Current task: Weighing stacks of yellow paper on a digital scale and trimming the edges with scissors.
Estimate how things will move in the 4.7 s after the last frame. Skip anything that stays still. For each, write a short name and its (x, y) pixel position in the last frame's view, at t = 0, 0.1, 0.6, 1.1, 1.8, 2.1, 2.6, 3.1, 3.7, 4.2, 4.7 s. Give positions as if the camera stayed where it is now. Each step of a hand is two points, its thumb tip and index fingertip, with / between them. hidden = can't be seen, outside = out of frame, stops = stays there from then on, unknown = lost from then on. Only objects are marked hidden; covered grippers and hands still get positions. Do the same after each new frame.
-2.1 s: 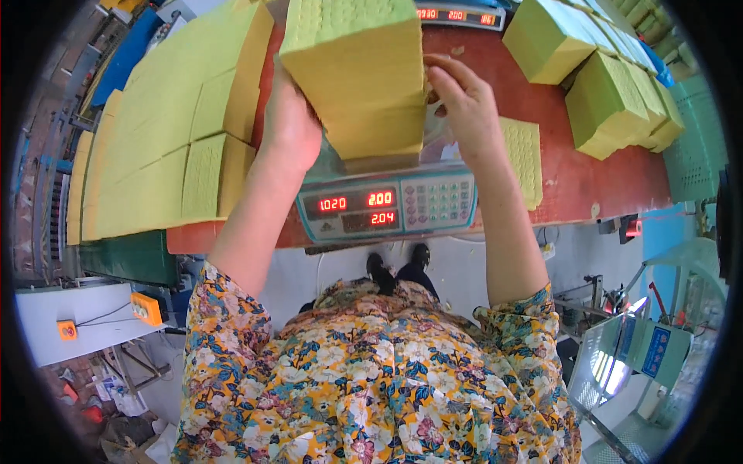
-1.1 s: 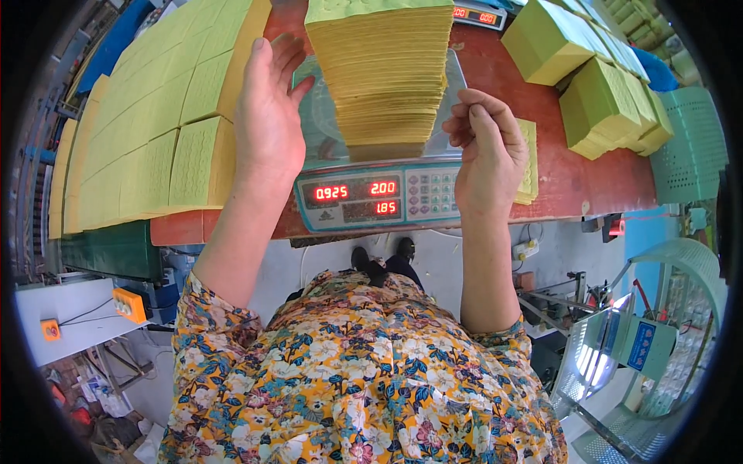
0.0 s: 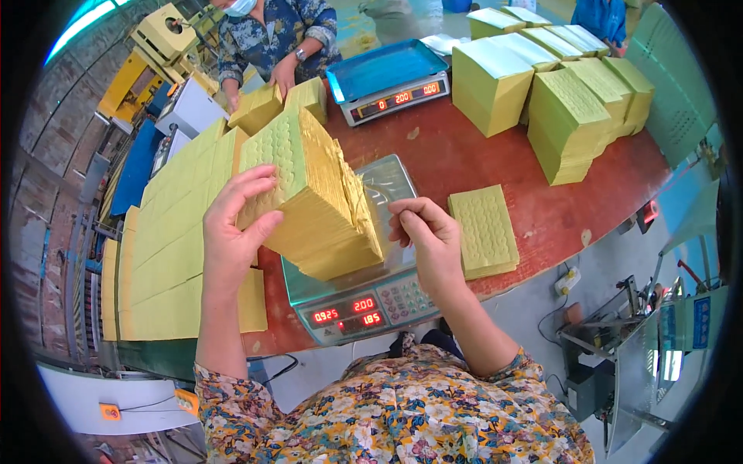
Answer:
tall stack of yellow paper: (311, 197) (310, 194) (306, 196) (300, 196) (277, 199) (271, 202) (277, 201) (261, 212) (265, 214) (278, 212) (246, 210)
thin bundle of yellow paper sheets: hidden hidden hidden hidden hidden hidden hidden hidden (293, 198) (330, 187) (377, 170)
left hand: (275, 221)/(273, 182) (276, 222)/(273, 180) (214, 166)/(224, 157) (240, 185)/(261, 179) (233, 217)/(254, 197) (226, 221)/(252, 196) (229, 218)/(252, 196) (224, 233)/(246, 205) (222, 245)/(240, 212) (232, 241)/(251, 213) (211, 248)/(230, 218)

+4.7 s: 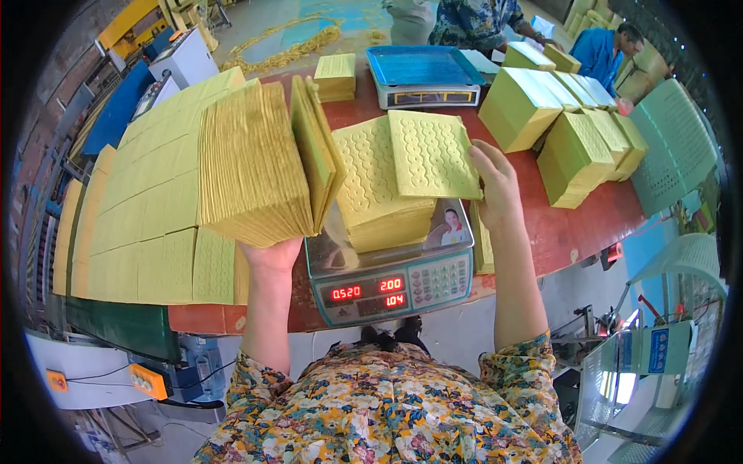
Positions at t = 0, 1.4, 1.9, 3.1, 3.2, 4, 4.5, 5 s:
tall stack of yellow paper: (279, 162) (380, 158) (371, 172) (375, 171) (367, 166) (383, 175) stops
thin bundle of yellow paper sheets: (433, 155) (479, 168) (485, 169) (472, 203) (463, 217) (463, 318) (500, 312) (497, 306)
left hand: (229, 197)/(261, 166) (319, 125)/(324, 129) (287, 124)/(308, 123) (297, 120)/(322, 122) (288, 133)/(312, 131) (447, 331)/(454, 316) (490, 328)/(493, 317) (503, 323)/(493, 306)
right hand: (470, 154)/(468, 148) (497, 190)/(486, 179) (500, 196)/(489, 183) (497, 229)/(491, 214) (497, 238)/(490, 223) (492, 319)/(486, 321) (533, 305)/(525, 309) (533, 301)/(532, 298)

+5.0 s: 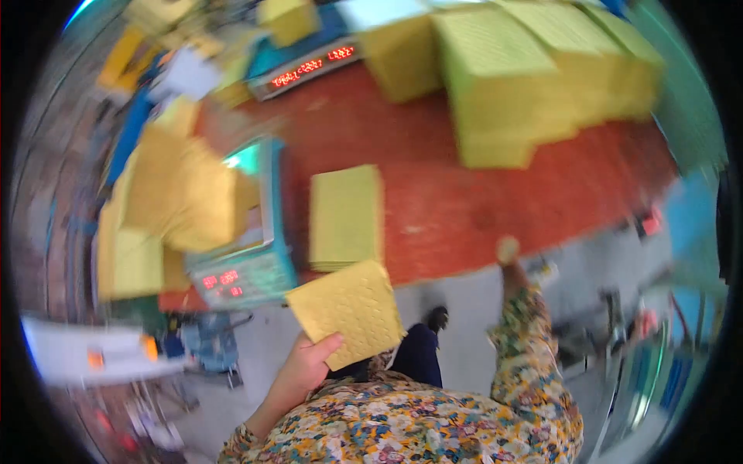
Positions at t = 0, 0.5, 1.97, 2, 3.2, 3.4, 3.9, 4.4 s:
thin bundle of yellow paper sheets: (346, 313) (301, 309) (279, 304) (281, 304) (285, 303) (285, 307) (292, 313) (301, 323)
blue-handled scissors: hidden (505, 289) (367, 374) (368, 374) (365, 375) (363, 374) (365, 379) (369, 374)
left hand: (343, 336)/(346, 311) (291, 339)/(308, 307) (262, 334)/(278, 292) (263, 333)/(278, 292) (270, 332)/(284, 295) (271, 340)/(287, 299) (276, 347)/(293, 308) (286, 350)/(304, 317)
right hand: (504, 297)/(505, 294) (489, 292)/(489, 293) (356, 393)/(365, 374) (356, 393)/(366, 374) (350, 387)/(372, 390) (342, 387)/(369, 385) (344, 387)/(370, 391) (349, 384)/(375, 386)

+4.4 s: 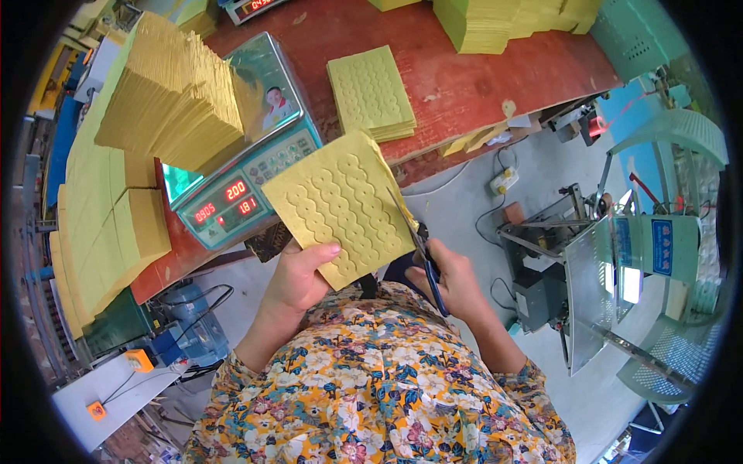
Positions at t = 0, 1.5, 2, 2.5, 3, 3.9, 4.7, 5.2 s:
thin bundle of yellow paper sheets: (340, 209) (349, 219) (347, 221) (354, 231) (357, 237) (361, 248) (410, 225) (407, 195)
blue-handled scissors: (423, 252) (418, 239) (417, 239) (416, 247) (412, 238) (407, 231) (452, 246) hidden
left hand: (333, 249)/(338, 205) (341, 261)/(350, 220) (342, 262)/(352, 221) (343, 266)/(355, 230) unknown
right hand: (407, 272)/(430, 265) (405, 265)/(422, 262) (397, 253)/(411, 237) (397, 261)/(410, 253) (387, 259)/(407, 255) (387, 258)/(407, 259) (439, 255)/(440, 265) (468, 147)/(472, 141)

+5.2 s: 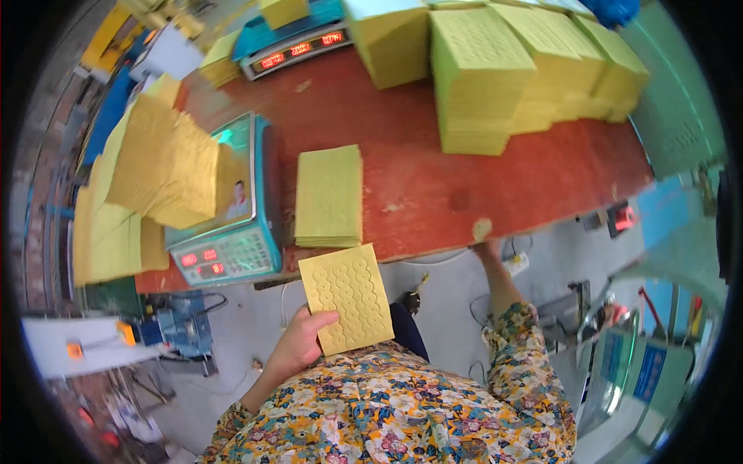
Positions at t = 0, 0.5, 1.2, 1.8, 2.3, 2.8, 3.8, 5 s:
tall stack of yellow paper: (160, 165) (160, 165) (160, 165) (160, 165) (160, 189) (182, 206) (469, 201) (441, 202)
thin bundle of yellow paper sheets: (346, 298) (315, 227) (318, 195) stops
left hand: (333, 317)/(342, 296) (305, 250)/(302, 223) (334, 341)/(335, 317) (103, 169)/(133, 161) (124, 171)/(146, 170) (128, 180)/(152, 175) (382, 223)/(369, 190) (409, 249)/(407, 231)
right hand: (464, 236)/(471, 229) (455, 226)/(459, 217) (396, 311)/(395, 305) (211, 122)/(218, 115) (209, 206)/(218, 189) (211, 255)/(218, 246) (555, 194)/(543, 194) (526, 211)/(518, 189)

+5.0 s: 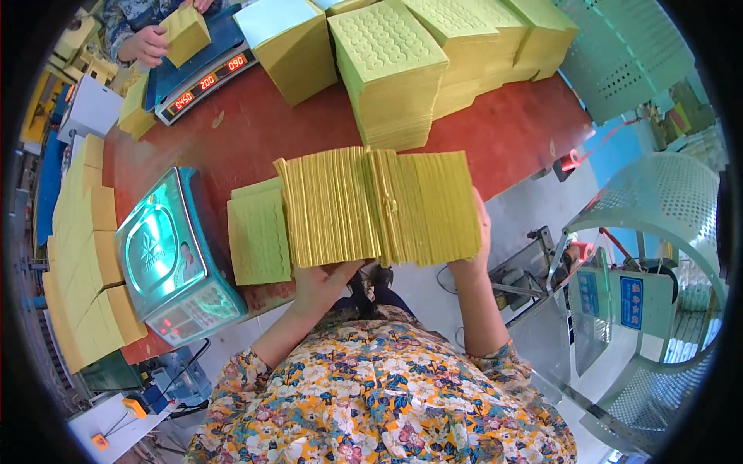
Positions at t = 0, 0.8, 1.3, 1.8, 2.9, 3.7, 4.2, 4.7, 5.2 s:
tall stack of yellow paper: (378, 206) (385, 200) (395, 199) (393, 211) (411, 216) (409, 209) (410, 207) (407, 211) (391, 208)
left hand: (358, 262)/(351, 245) (283, 201)/(299, 164) (330, 236)/(326, 217) (318, 237)/(338, 234) (323, 269)/(326, 237) (377, 122)/(405, 128) (389, 127)/(413, 128) (300, 261)/(305, 268) (321, 223)/(331, 208)
right hand: (463, 202)/(452, 180) (492, 188)/(466, 169) (488, 184)/(466, 172) (464, 164)/(461, 178) (501, 156)/(469, 162) (513, 194)/(489, 179) (507, 200)/(498, 182) (499, 154)/(477, 155) (460, 176)/(447, 176)

